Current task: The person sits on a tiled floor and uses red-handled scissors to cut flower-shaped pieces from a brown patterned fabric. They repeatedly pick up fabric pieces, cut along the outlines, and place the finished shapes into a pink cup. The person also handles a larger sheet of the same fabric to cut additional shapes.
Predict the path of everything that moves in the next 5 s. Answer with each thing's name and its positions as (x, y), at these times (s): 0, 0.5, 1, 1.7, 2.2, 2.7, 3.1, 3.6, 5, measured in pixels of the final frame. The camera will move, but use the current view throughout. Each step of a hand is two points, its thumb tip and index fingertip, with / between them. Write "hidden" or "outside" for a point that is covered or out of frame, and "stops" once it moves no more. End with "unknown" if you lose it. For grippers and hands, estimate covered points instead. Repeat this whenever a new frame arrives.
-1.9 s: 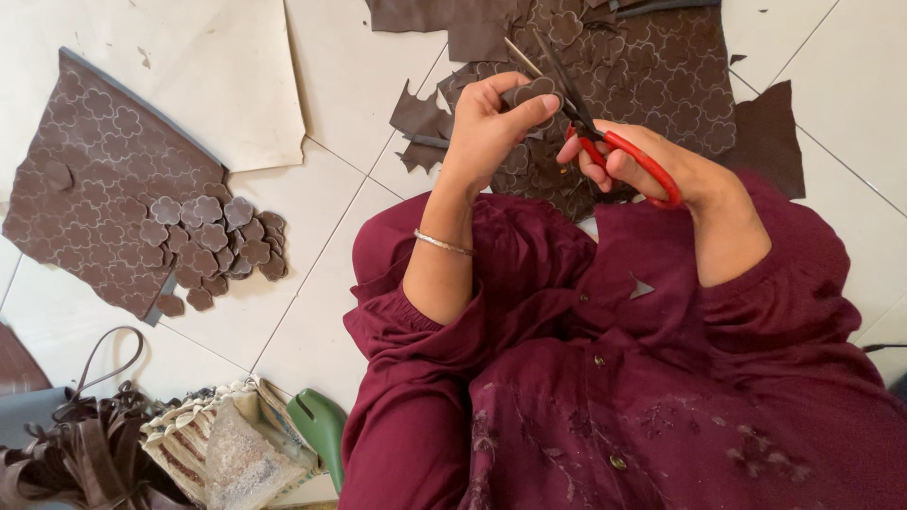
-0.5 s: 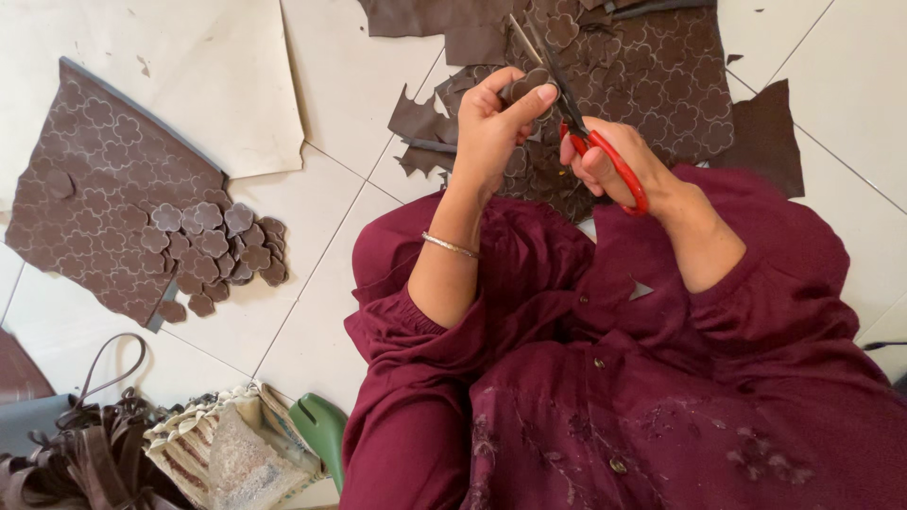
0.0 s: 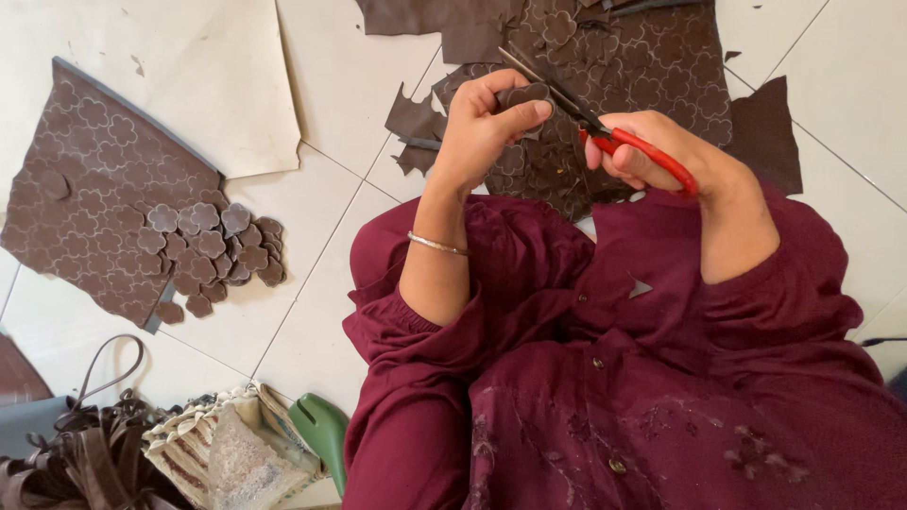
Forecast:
red-handled scissors: (601, 133) (600, 133) (606, 132) (636, 72) (614, 82) (573, 117) (572, 120) (576, 118) (578, 124)
small brown fabric flower: (524, 102) (521, 97) (522, 100) (566, 98) (531, 88) (515, 70) stops
left hand: (545, 107)/(537, 109) (541, 101)/(533, 105) (540, 106)/(539, 101) (567, 110)/(566, 103) (543, 92)/(533, 76) (529, 70)/(514, 53) (535, 71)/(521, 60) (535, 69)/(521, 56) (533, 77)/(512, 56)
right hand: (618, 158)/(601, 168) (617, 160)/(601, 168) (625, 161)/(618, 174) (593, 107)/(595, 92) (593, 97)/(579, 99) (564, 137)/(558, 135) (562, 142)/(556, 139) (581, 138)/(568, 146) (589, 137)/(584, 161)

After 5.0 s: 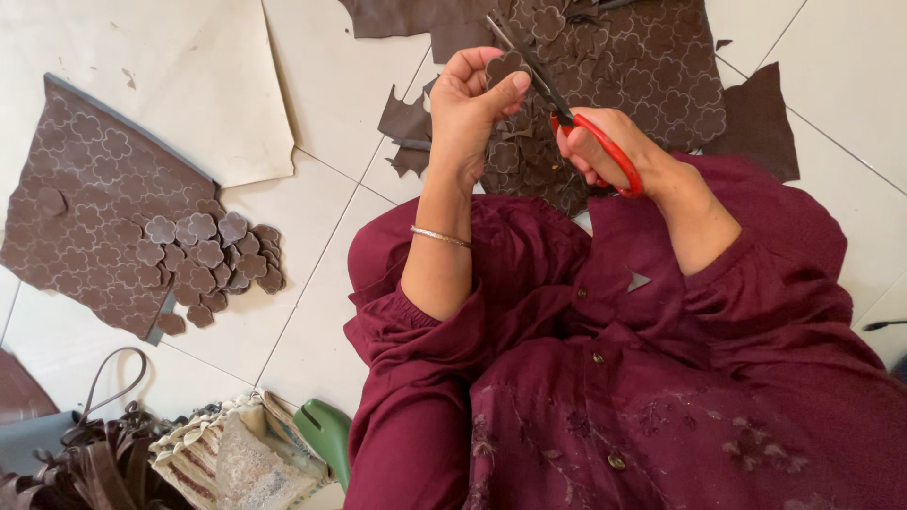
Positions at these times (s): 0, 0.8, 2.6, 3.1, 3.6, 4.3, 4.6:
red-handled scissors: (568, 120) (578, 94) (582, 140) stops
small brown fabric flower: (506, 71) (485, 67) hidden hidden hidden hidden hidden
left hand: (523, 75)/(501, 55) (496, 68)/(486, 52) (268, 197)/(208, 159) (257, 199)/(196, 157) (304, 182)/(280, 138) (353, 166)/(336, 127) (359, 164)/(343, 127)
right hand: (580, 132)/(578, 157) (552, 115)/(591, 123) unknown

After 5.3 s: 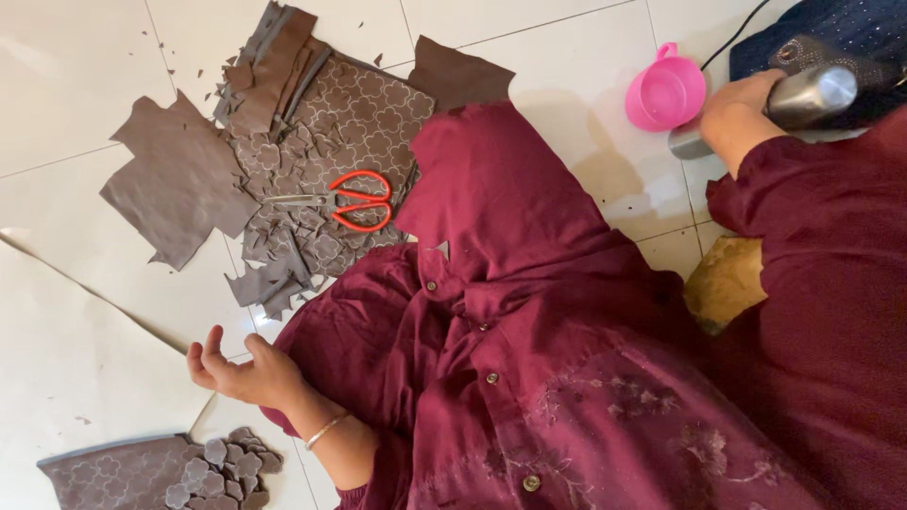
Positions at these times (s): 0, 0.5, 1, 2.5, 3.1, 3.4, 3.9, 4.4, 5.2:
red-handled scissors: (336, 201) (336, 201) (336, 201) (288, 170) (286, 135) (309, 117) (316, 120) (313, 118) (310, 128)
plain brown fabric scrap: (269, 283) (269, 283) (269, 283) (276, 268) (295, 254) (295, 248) (294, 236) (275, 218) (228, 190)
left hand: (247, 342)/(220, 331) (242, 340)/(225, 329) (207, 259)/(207, 249) (310, 255)/(236, 254) (288, 261)/(265, 240) (276, 247)/(262, 220) (330, 244)/(299, 228) (292, 192)/(278, 194) (301, 191)/(264, 184)
right hand: (728, 135)/(743, 98) (653, 91)/(680, 51) (341, 169)/(336, 144) (271, 209)/(293, 183) (258, 166)/(263, 182) (281, 142)/(292, 147) (303, 131)/(306, 134) (297, 124)/(319, 137) (326, 176)/(319, 149)

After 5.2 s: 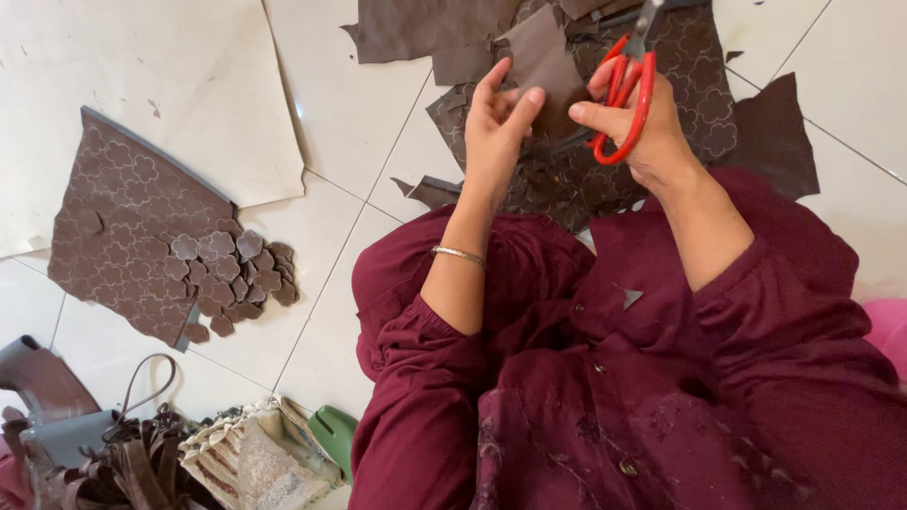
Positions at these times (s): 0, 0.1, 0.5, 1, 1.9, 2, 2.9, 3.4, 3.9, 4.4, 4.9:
red-handled scissors: (633, 68) (623, 69) (682, 55) (756, 42) (759, 44) (756, 47) (736, 47) (803, 53) (775, 51) (653, 96) (597, 144)
plain brown fabric scrap: (546, 74) (540, 78) (462, 122) (462, 122) (462, 122) (462, 122) (462, 122) (462, 122) (462, 122) hidden hidden
flower-patterned brown fabric sheet: (677, 85) (677, 85) (677, 85) (624, 108) (562, 98) (558, 91) (568, 77) (568, 79) (603, 125) (478, 52) (447, 58)
left hand: (537, 100)/(507, 57) (531, 108)/(499, 57) (570, 142)/(537, 130) (586, 155)/(571, 128) (502, 142)/(521, 76) (494, 138)/(521, 75) (503, 131)/(503, 86) (439, 104)/(472, 78) (527, 172)/(556, 142) (482, 78)/(466, 37) (451, 74)/(425, 41)
right hand: (576, 112)/(597, 82) (575, 111)/(595, 92) (648, 36)/(655, 50) outside/(750, 1) (748, 3)/(740, 11) (742, 8)/(743, 15) (690, 37)/(729, 24) (731, 45)/(773, 39) (732, 28)/(761, 4) (624, 118)/(625, 109) (585, 168)/(581, 165)

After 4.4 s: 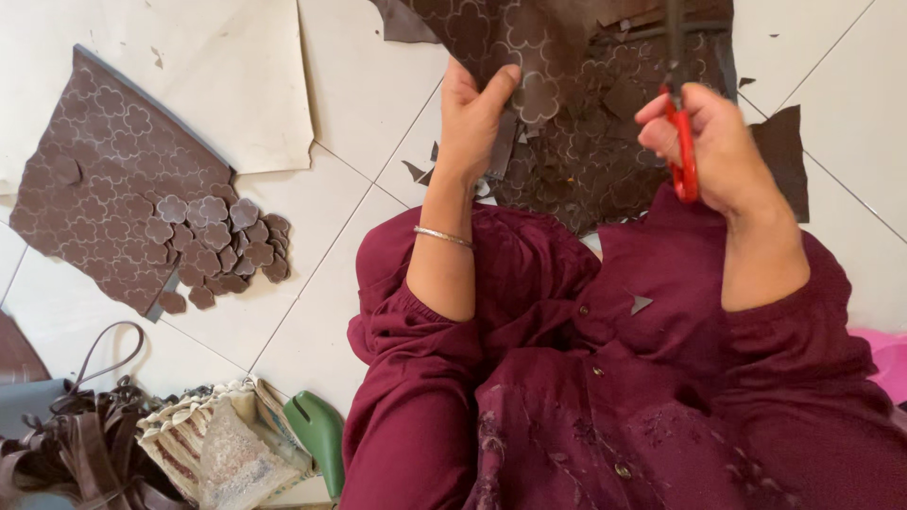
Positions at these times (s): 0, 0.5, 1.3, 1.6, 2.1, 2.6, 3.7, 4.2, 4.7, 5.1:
red-handled scissors: (677, 111) (618, 151) (607, 158) (608, 157) (609, 158) (609, 155) stops
flower-patterned brown fabric sheet: (522, 40) (495, 40) (553, 56) (553, 57) (551, 59) (549, 58) (559, 60) (570, 61) (584, 64) (584, 66)
left hand: (514, 71)/(502, 27) (484, 62)/(462, 25) (539, 98)/(527, 36) (541, 104)/(528, 37) (542, 105)/(526, 38) (539, 102)/(522, 37) (549, 106)/(529, 37) (554, 113)/(539, 39) (562, 119)/(547, 40) (559, 121)/(547, 40)
right hand: (647, 128)/(648, 121) (606, 172)/(598, 171) (604, 179)/(585, 178) (621, 180)/(595, 184) (624, 179)/(608, 194) (624, 174)/(616, 195) (614, 171)/(609, 190) (609, 169)/(607, 186) stops

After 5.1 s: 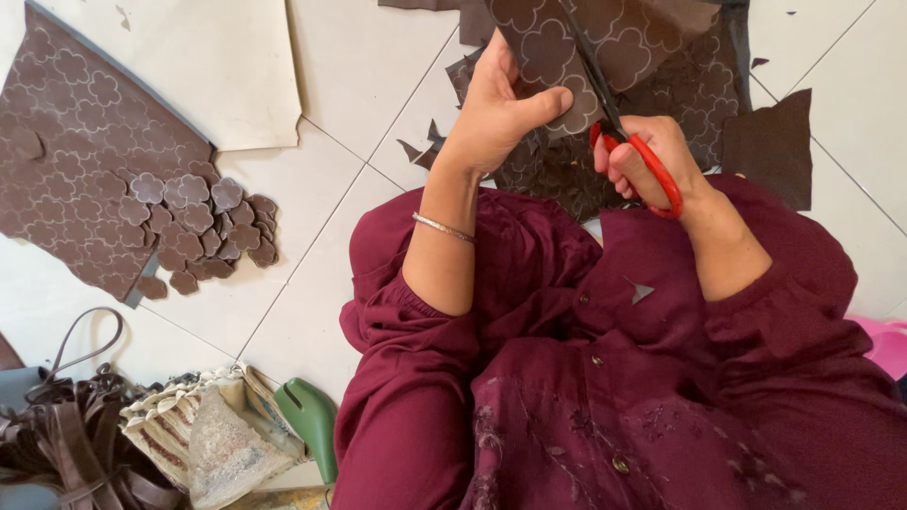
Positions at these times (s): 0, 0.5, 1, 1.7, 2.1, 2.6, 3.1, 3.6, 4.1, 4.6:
flower-patterned brown fabric sheet: (592, 40) (595, 45) (594, 44) (576, 50) (574, 54) (584, 55) (585, 52) (588, 57) (589, 62) (577, 64)
left hand: (563, 100)/(554, 10) (572, 105)/(561, 18) (573, 105)/(559, 20) (553, 69)/(540, 24) (551, 76)/(540, 28) (560, 86)/(553, 36) (561, 84)/(549, 29) (569, 89)/(558, 40) (571, 94)/(562, 39) (546, 68)/(538, 29)
right hand: (618, 152)/(608, 167) (609, 146)/(597, 163) (613, 154)/(603, 163) (607, 160)/(598, 166) (612, 163)/(614, 172) (633, 163)/(614, 178) (625, 165)/(610, 174) (611, 161)/(597, 178) (612, 164)/(591, 172) (600, 169)/(594, 182)

